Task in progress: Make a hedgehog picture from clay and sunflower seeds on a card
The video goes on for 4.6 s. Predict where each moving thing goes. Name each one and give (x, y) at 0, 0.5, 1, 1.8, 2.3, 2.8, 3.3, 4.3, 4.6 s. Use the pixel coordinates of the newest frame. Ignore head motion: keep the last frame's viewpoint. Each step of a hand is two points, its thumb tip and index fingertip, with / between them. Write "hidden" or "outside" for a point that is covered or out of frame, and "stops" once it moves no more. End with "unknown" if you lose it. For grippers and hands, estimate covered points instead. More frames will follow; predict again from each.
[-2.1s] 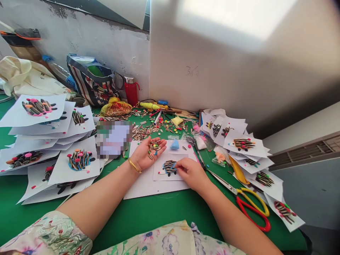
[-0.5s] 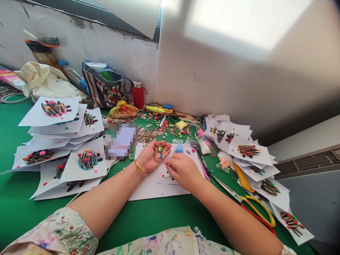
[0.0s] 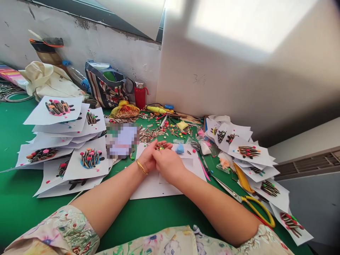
right hand: (158, 160)/(155, 158) (189, 163)/(185, 163) (185, 169)/(181, 169) (183, 170)/(179, 171) (176, 160)/(173, 161) (165, 148)/(163, 148) (189, 168)/(185, 168) (184, 168)/(180, 168) (186, 166)/(183, 166)

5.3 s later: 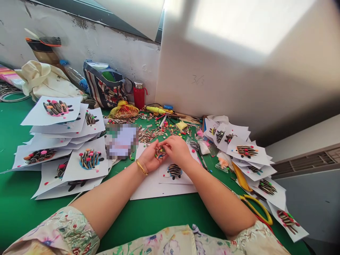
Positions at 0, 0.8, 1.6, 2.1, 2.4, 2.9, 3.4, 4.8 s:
right hand: (165, 145)/(162, 145) (175, 146)/(173, 146) (191, 166)/(185, 161) (187, 171)/(184, 173) (186, 172)/(184, 173) (185, 172)/(183, 174) (176, 159)/(172, 160) (187, 167)/(183, 166)

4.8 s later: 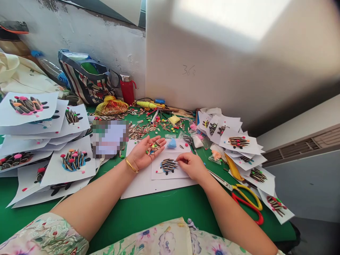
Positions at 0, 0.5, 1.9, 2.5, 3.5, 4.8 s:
handful of sunflower seeds: (152, 148) (152, 149) (153, 148) (152, 149) (144, 144) hidden
left hand: (149, 136)/(159, 137) (150, 136)/(159, 136) (150, 137)/(159, 137) (150, 137)/(158, 137) (146, 132)/(148, 135) (159, 141)/(153, 149)
right hand: (179, 162)/(176, 161) (178, 162)/(174, 162) (164, 128)/(164, 129) (177, 140)/(175, 140) (177, 135)/(174, 135) (167, 119)/(167, 119)

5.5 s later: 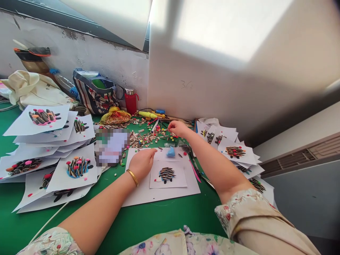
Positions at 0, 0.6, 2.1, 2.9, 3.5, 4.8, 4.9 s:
left hand: (154, 153)/(157, 152) (146, 156)/(157, 146) (157, 160)/(160, 161) (157, 162)/(163, 162) (151, 173)/(161, 170) (153, 172)/(160, 168) (153, 170)/(161, 167)
right hand: (170, 130)/(168, 129) (178, 134)/(177, 133) (161, 136)/(158, 138) (180, 158)/(175, 157) (175, 171)/(167, 165) (184, 164)/(177, 155) (187, 158)/(182, 152)

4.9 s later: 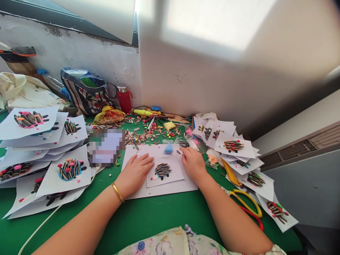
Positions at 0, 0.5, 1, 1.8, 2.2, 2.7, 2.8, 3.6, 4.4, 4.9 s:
small pink clay ball: (181, 151) (176, 152) (169, 154) hidden hidden (165, 172) (165, 172) (163, 167) hidden hidden
left hand: (148, 169)/(157, 165) (146, 166)/(156, 163) (160, 164)/(162, 157) (163, 174)/(165, 177) (165, 173)/(166, 177) (165, 172)/(164, 176) (164, 172)/(163, 175) (162, 169)/(167, 170) (162, 167)/(165, 165) (161, 166)/(163, 164)
right hand: (184, 155)/(179, 149) (186, 151)/(183, 152) (167, 160)/(168, 153) (166, 176)/(163, 170) (167, 174)/(164, 173) (168, 173)/(166, 173) (168, 173)/(166, 173) (170, 171)/(162, 165) (169, 167)/(165, 165) (176, 159)/(174, 158)

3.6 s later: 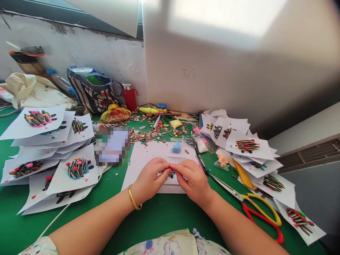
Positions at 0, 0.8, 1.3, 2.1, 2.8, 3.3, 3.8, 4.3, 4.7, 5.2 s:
left hand: (170, 170)/(174, 170) (169, 168)/(172, 165) (168, 166)/(170, 164) (163, 160)/(162, 160) (163, 160)/(163, 161) (161, 161)/(164, 160) (160, 166)/(164, 166) stops
right hand: (178, 172)/(169, 165) (177, 168)/(173, 165) (184, 159)/(182, 158) (177, 164)/(173, 160) (177, 164)/(173, 164) (175, 164)/(171, 162) (171, 165)/(169, 166) stops

